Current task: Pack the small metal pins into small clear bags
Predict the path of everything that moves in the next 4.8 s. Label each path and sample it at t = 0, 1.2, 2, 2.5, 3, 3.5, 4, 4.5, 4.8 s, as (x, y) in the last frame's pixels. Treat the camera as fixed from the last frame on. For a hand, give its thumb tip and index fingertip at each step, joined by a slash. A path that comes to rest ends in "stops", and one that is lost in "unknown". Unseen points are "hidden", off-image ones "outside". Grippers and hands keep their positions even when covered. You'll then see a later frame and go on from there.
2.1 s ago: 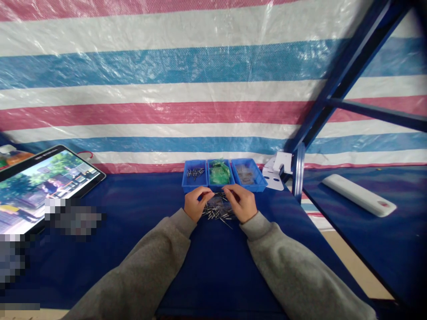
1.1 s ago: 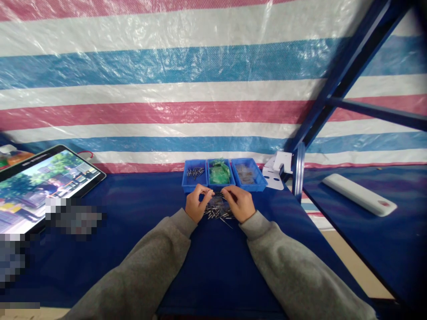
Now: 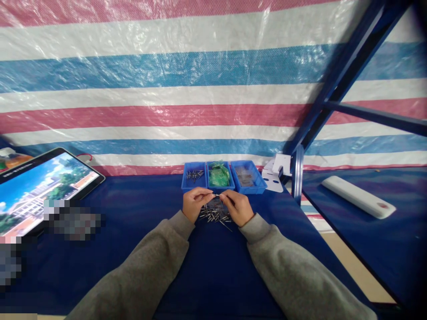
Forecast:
left hand: (213, 195)/(211, 193) (215, 199)/(213, 193) (194, 186)/(200, 181) (209, 195)/(214, 197) (213, 196)/(214, 197) (213, 196)/(213, 198) (208, 195)/(209, 197) (212, 197)/(218, 189) (212, 196)/(217, 196)

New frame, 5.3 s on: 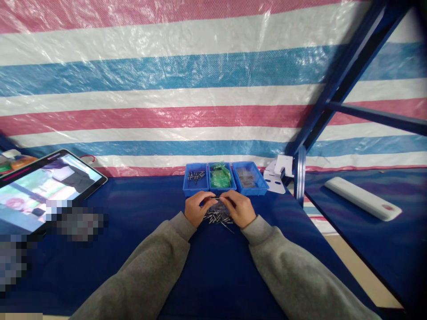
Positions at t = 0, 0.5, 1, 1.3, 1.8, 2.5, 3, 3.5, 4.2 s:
left hand: (215, 199)/(216, 198) (212, 196)/(210, 203) (213, 198)/(216, 195) (214, 198)/(217, 196) (211, 197)/(217, 190) (206, 192)/(210, 189) (212, 197)/(216, 191) (214, 198)/(216, 197) (213, 199)/(216, 196)
right hand: (223, 198)/(219, 200) (222, 199)/(219, 201) (222, 199)/(219, 202) (224, 197)/(221, 200) (223, 197)/(221, 199) (230, 200)/(228, 199) (228, 199)/(226, 200) (224, 197)/(221, 197) (222, 197)/(220, 200)

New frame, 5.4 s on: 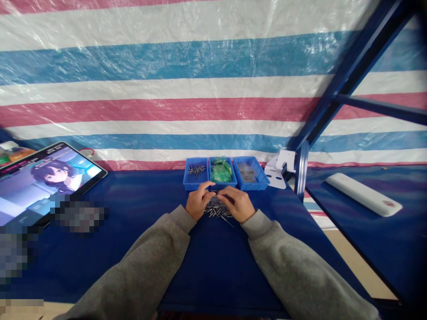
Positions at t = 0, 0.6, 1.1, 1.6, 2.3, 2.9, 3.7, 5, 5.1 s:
small clear plastic bag: hidden hidden hidden (215, 199) (219, 194) (217, 193) (216, 190) (217, 192) (217, 193)
left hand: (214, 194)/(214, 184) (209, 192)/(213, 195) (197, 173)/(201, 169) (207, 191)/(213, 192) (217, 194)/(216, 183) (217, 194)/(217, 193) (217, 194)/(215, 197) (218, 197)/(217, 192) (219, 197)/(218, 190)
right hand: (221, 197)/(218, 197) (223, 194)/(219, 196) (224, 192)/(222, 195) (220, 199)/(222, 197) (228, 189)/(225, 189) (223, 193)/(221, 194) (226, 193)/(220, 185) (225, 191)/(223, 195) (224, 192)/(223, 196)

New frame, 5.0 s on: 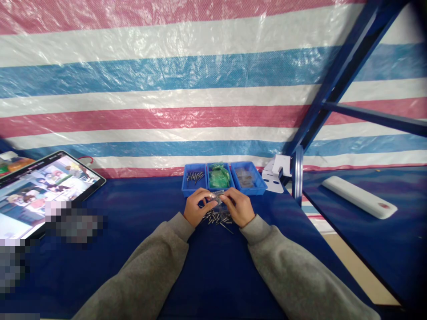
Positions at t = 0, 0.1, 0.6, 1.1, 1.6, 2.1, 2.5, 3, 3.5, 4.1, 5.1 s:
small clear plastic bag: (216, 198) (216, 199) (199, 181) (212, 187) (243, 180) hidden hidden hidden hidden hidden hidden
left hand: (216, 203)/(216, 198) (217, 203)/(216, 196) (198, 185)/(198, 182) (206, 188)/(205, 184) (207, 196)/(210, 194) (211, 199)/(213, 198) (222, 234)/(219, 205) (221, 220)/(220, 201) (219, 221)/(216, 202) (218, 220)/(217, 201) (215, 199)/(217, 198)
right hand: (223, 197)/(221, 201) (222, 197)/(222, 202) (223, 197)/(219, 198) (224, 196)/(220, 192) (243, 181)/(244, 175) (227, 209)/(228, 205) (231, 236)/(228, 203) (227, 218)/(225, 202) (228, 214)/(226, 205) (230, 211)/(230, 213) (222, 194)/(219, 193)

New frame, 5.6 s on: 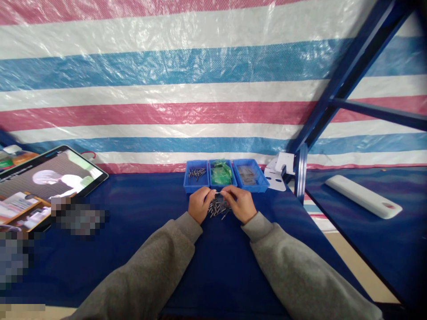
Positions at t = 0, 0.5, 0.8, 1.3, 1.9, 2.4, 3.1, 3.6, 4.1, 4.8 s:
left hand: (215, 192)/(215, 199) (214, 192)/(214, 196) (216, 194)/(217, 194) (216, 195)/(219, 192) (212, 192)/(219, 186) (214, 193)/(214, 188) (214, 193)/(218, 190) (216, 194)/(215, 187) (213, 191)/(212, 192) (214, 192)/(219, 186)
right hand: (223, 192)/(222, 197) (223, 195)/(221, 196) (223, 195)/(221, 197) (228, 191)/(223, 193) (228, 192)/(223, 193) (223, 198)/(218, 196) (229, 190)/(224, 188) (223, 196)/(220, 198) (227, 192)/(223, 195) (226, 194)/(222, 193)

